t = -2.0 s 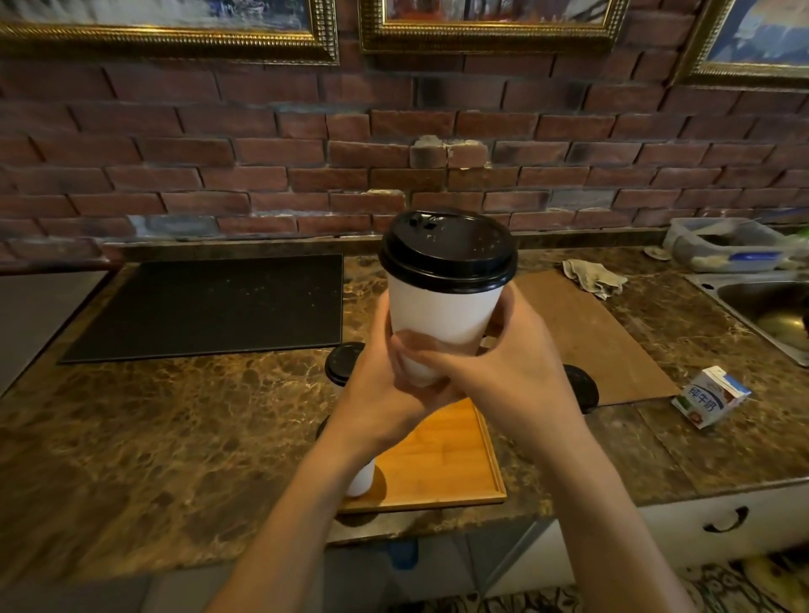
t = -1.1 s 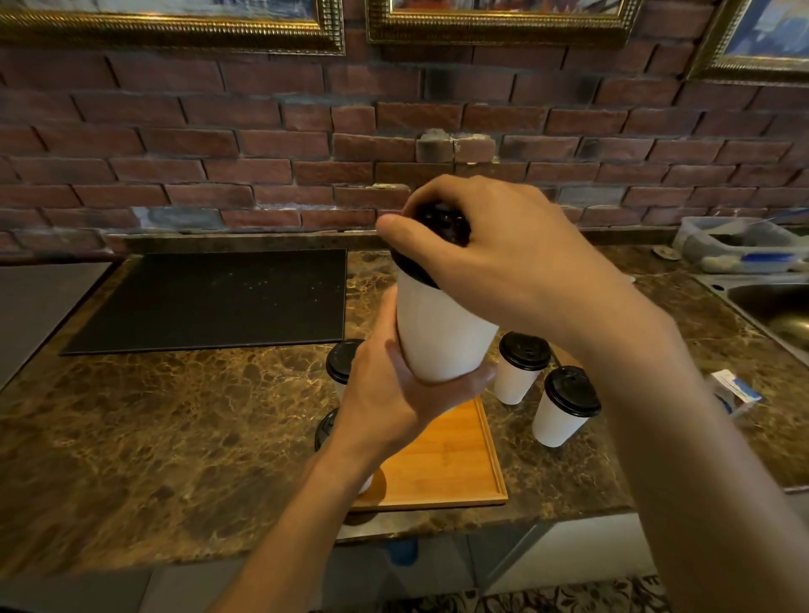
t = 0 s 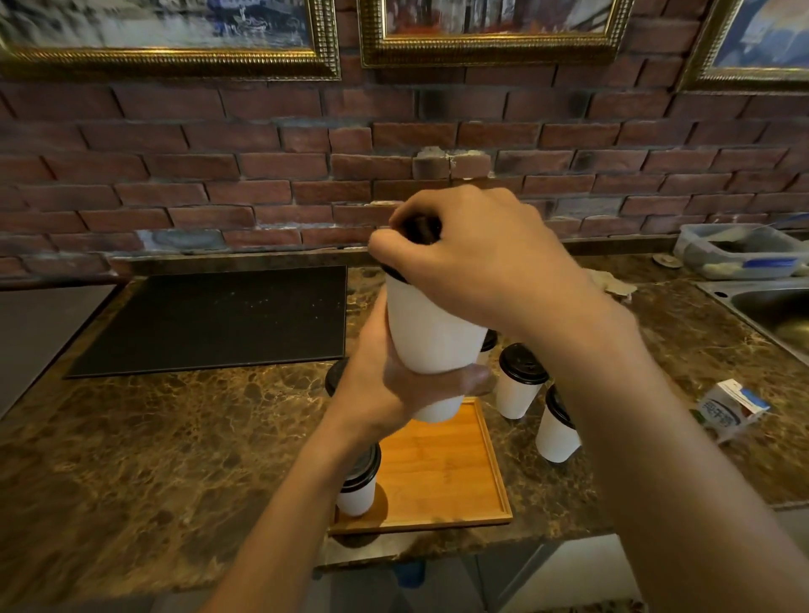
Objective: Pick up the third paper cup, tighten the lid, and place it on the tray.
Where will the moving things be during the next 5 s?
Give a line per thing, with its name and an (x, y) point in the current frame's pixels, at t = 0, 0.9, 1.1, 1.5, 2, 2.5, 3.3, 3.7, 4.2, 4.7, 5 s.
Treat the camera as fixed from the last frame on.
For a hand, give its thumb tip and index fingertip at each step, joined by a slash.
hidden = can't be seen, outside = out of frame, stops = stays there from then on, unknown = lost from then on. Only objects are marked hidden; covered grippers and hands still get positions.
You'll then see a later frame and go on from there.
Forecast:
white paper cup with black lid: (436, 322) (424, 303) (429, 304) (423, 306) (416, 303) (415, 293) (419, 302) (423, 315) (420, 298) (416, 285) (416, 283)
left hand: (488, 377)/(442, 285) (466, 380)/(457, 293) (479, 376)/(454, 278) (455, 398)/(456, 306) (469, 373)/(425, 274) (441, 347)/(406, 268) (444, 371)/(413, 277) (431, 383)/(430, 294) (438, 363)/(421, 273) (446, 345)/(404, 259) (432, 348)/(398, 263)
right hand: (366, 233)/(380, 239) (371, 222)/(349, 204) (368, 199)/(358, 190) (376, 220)/(334, 190) (334, 184)/(348, 184) (377, 341)/(425, 254) (372, 324)/(421, 250) (406, 346)/(401, 281) (399, 329)/(409, 258) (370, 306)/(428, 242) (376, 303)/(430, 226)

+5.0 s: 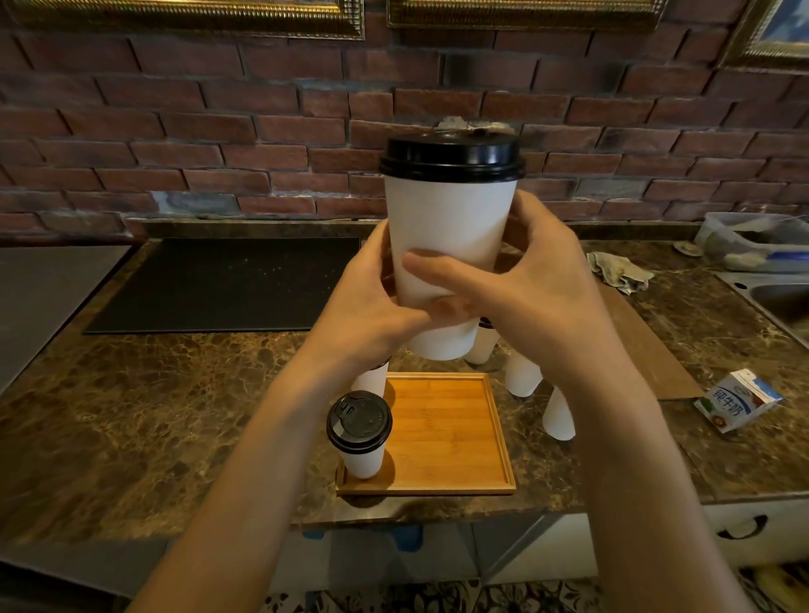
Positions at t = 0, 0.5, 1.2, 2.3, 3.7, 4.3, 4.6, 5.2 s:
white paper cup with black lid: (449, 243) (452, 268) (461, 249) (462, 283) (469, 247) (462, 266) (460, 241) (461, 238)
left hand: (459, 311)/(431, 222) (451, 333)/(455, 243) (490, 318)/(451, 213) (469, 347)/(469, 253) (487, 316)/(460, 217) (467, 340)/(464, 243) (484, 310)/(450, 207) (485, 308)/(444, 198)
right hand: (410, 257)/(465, 185) (445, 299)/(448, 220) (435, 265)/(475, 189) (471, 301)/(456, 234) (450, 270)/(473, 194) (470, 295)/(462, 216) (456, 264)/(465, 190) (422, 258)/(469, 189)

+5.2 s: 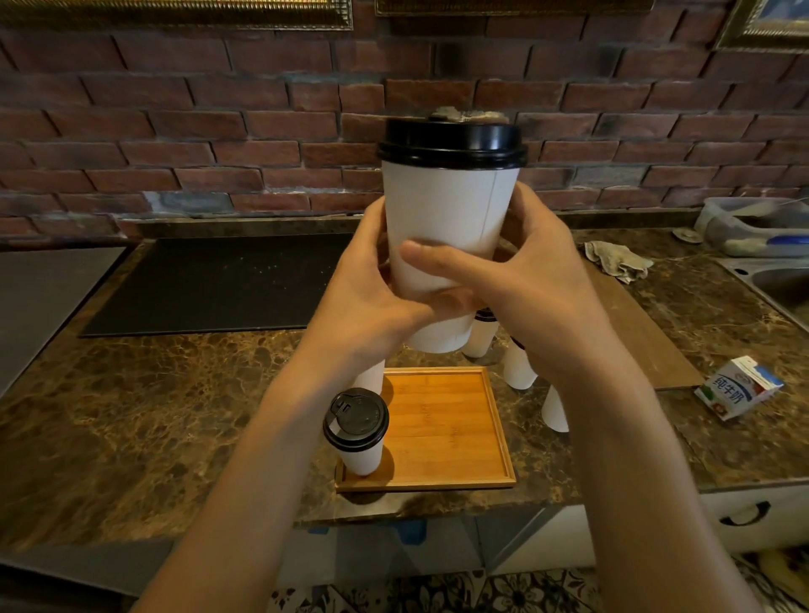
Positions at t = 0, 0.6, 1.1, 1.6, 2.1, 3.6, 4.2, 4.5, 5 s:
white paper cup with black lid: (447, 231) (443, 250) (438, 229) (437, 231) (441, 231) (444, 229) (439, 242) (434, 257) (430, 227)
left hand: (474, 303)/(429, 191) (460, 328)/(449, 221) (472, 307)/(432, 193) (469, 307)/(427, 195) (476, 324)/(444, 203) (486, 307)/(435, 184) (460, 320)/(442, 210) (451, 336)/(444, 233) (464, 310)/(436, 204)
right hand: (405, 254)/(455, 181) (433, 285)/(437, 201) (410, 256)/(437, 177) (392, 250)/(447, 182) (418, 260)/(440, 183) (405, 246)/(463, 168) (428, 262)/(439, 185) (440, 282)/(432, 205) (412, 252)/(429, 173)

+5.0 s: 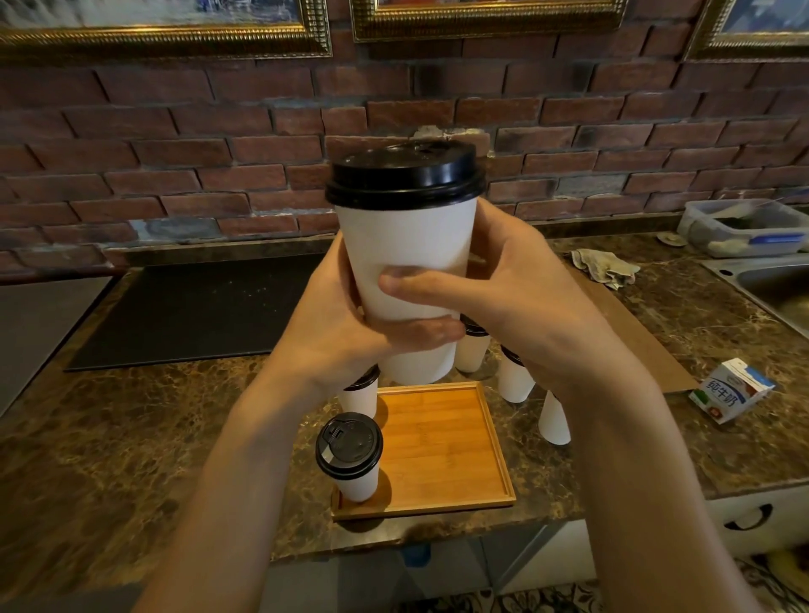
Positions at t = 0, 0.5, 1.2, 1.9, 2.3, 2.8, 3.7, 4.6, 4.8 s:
white paper cup with black lid: (408, 257) (417, 260) (421, 282) (419, 260) (420, 261) (440, 248) (429, 255) (431, 255) (429, 268)
left hand: (447, 338)/(414, 231) (456, 334)/(412, 214) (431, 355)/(431, 248) (463, 347)/(412, 217) (454, 328)/(408, 214) (455, 324)/(416, 203) (463, 323)/(418, 209) (455, 331)/(429, 220) (459, 346)/(431, 232)
right hand: (389, 287)/(404, 203) (374, 279)/(428, 201) (414, 304)/(408, 229) (392, 284)/(421, 199) (382, 274)/(431, 197) (418, 274)/(437, 193) (399, 271)/(425, 203) (423, 272)/(424, 212) (423, 293)/(421, 224)

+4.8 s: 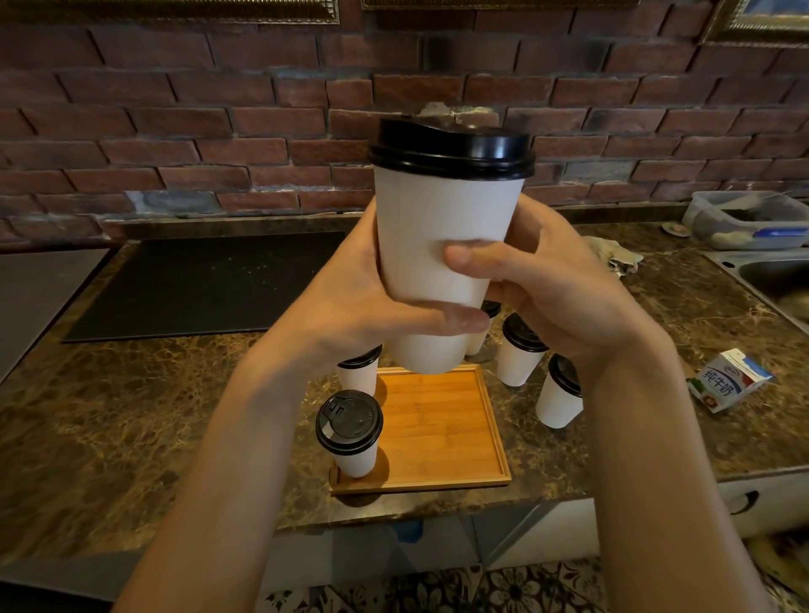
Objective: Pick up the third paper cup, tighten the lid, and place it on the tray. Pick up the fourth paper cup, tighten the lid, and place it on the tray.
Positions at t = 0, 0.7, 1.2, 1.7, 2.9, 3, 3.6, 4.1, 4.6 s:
white paper cup with black lid: (442, 240) (425, 235) (427, 242) (447, 276) (439, 387) (432, 378) (411, 352) (409, 354) (404, 357)
left hand: (470, 321)/(444, 205) (462, 303)/(421, 195) (461, 322)/(419, 199) (367, 312)/(334, 242) (310, 449)/(292, 423) stops
right hand: (438, 265)/(436, 194) (397, 253)/(427, 182) (399, 270)/(438, 175) (420, 321)/(466, 233) (413, 404)/(455, 363) (409, 399)/(449, 359) (389, 371)/(429, 337) (402, 379)/(434, 336) (441, 342)/(496, 334)

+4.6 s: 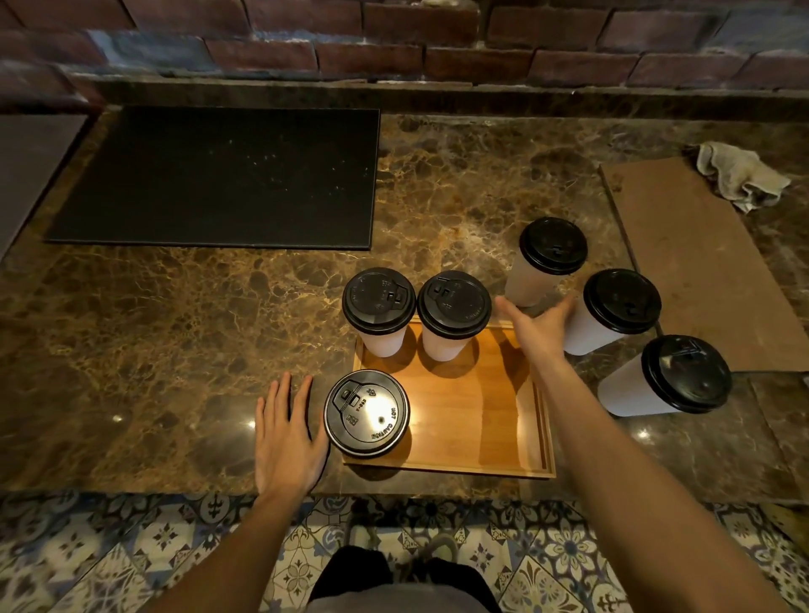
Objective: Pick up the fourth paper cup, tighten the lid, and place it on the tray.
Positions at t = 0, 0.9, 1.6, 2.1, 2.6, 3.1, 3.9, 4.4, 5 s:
white paper cup with black lid: (545, 260) (543, 239) (571, 298) (517, 490) (517, 433) (471, 427) (506, 426) (509, 385) (450, 368)
left hand: (327, 414)/(305, 373) (326, 419)/(303, 376) (321, 411)/(300, 375) (289, 392)/(284, 358) outside/(497, 382) outside/(478, 393) (583, 601)/(550, 388) (579, 549)/(523, 350) (602, 560)/(465, 318)
right hand: (494, 298)/(568, 290) (507, 245)/(561, 225) (514, 359)/(608, 225) (450, 608)/(553, 400) outside/(566, 340) unknown

